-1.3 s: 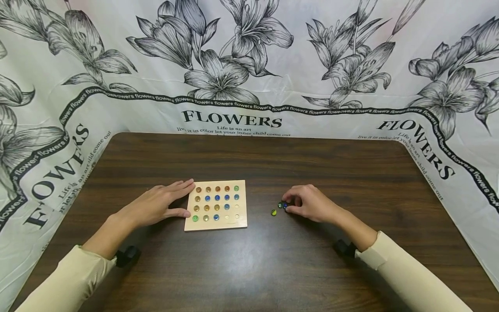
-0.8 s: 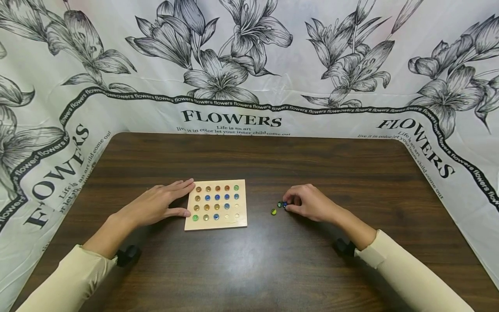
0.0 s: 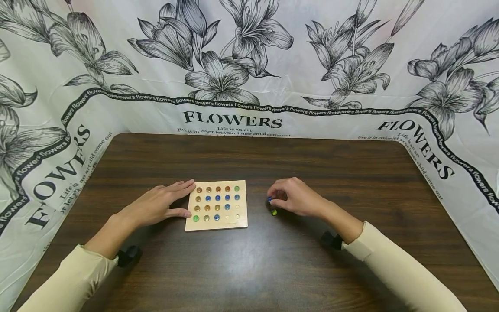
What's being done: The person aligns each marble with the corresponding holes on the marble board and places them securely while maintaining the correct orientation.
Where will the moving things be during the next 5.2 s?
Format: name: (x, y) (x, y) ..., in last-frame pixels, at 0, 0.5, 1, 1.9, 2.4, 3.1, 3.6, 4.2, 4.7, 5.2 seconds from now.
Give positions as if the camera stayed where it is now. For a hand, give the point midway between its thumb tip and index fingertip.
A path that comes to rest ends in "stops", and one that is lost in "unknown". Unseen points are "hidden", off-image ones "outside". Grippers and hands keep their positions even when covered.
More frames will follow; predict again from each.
blue glass marble: (269, 200) (244, 203) (236, 205) stops
green glass marble: (279, 205) (279, 205) (279, 205) (279, 205) (279, 205) (279, 206) (279, 206) (267, 202) (242, 209) (230, 215)
right hand: (264, 202) (239, 206) (231, 208) (259, 195) (275, 204) (275, 208) (273, 209) (261, 205) (235, 213) (223, 217)

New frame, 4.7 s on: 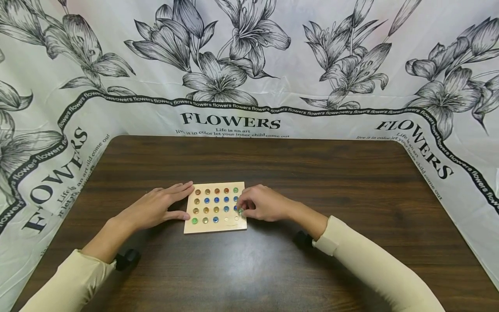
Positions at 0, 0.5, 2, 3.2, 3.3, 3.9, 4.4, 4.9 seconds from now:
green glass marble: (241, 211) (228, 217) stops
yellow glass marble: (273, 214) (273, 214) (273, 214) (273, 214) (273, 214) (264, 209) (242, 215) (236, 217)
right hand: (234, 214) (222, 219) (265, 213) (267, 217) (267, 217) (258, 213) (236, 218) (230, 221)

